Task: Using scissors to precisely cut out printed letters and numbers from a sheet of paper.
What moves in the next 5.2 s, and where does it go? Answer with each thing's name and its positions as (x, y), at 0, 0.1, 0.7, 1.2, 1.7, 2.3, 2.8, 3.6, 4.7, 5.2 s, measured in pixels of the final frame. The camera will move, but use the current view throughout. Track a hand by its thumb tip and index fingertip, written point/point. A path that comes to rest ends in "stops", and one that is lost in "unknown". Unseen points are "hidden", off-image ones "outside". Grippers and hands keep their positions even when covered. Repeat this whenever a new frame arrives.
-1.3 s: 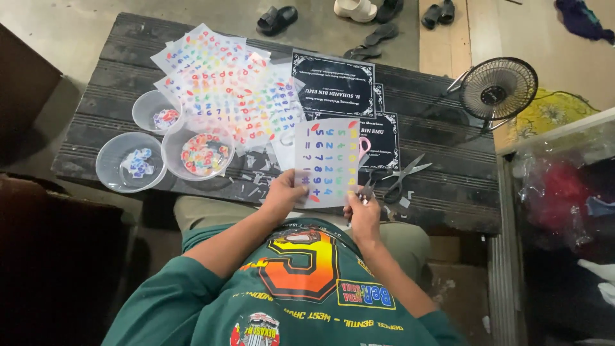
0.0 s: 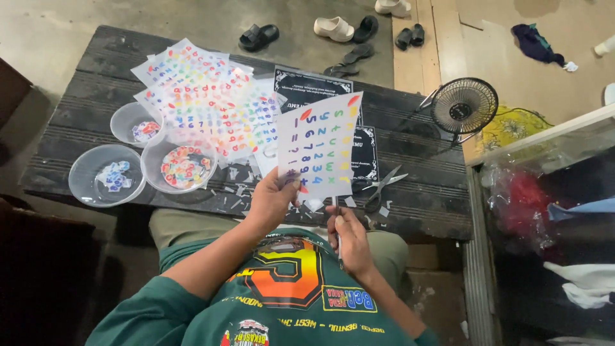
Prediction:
white sheet with colorful letters and numbers: (318, 147) (316, 146) (315, 150) (314, 161) (320, 157) stops
left hand: (294, 183)/(298, 173) (295, 183)/(298, 173) (300, 190)/(300, 178) (297, 193)/(298, 184) (294, 191)/(298, 182) (295, 192)/(301, 185) stops
right hand: (341, 218)/(328, 211) (343, 216)/(328, 210) (344, 204)/(327, 209) (340, 208)/(324, 212) (339, 209)/(324, 214) (342, 209)/(325, 212) (342, 210)/(325, 214) (341, 206)/(331, 225) stops

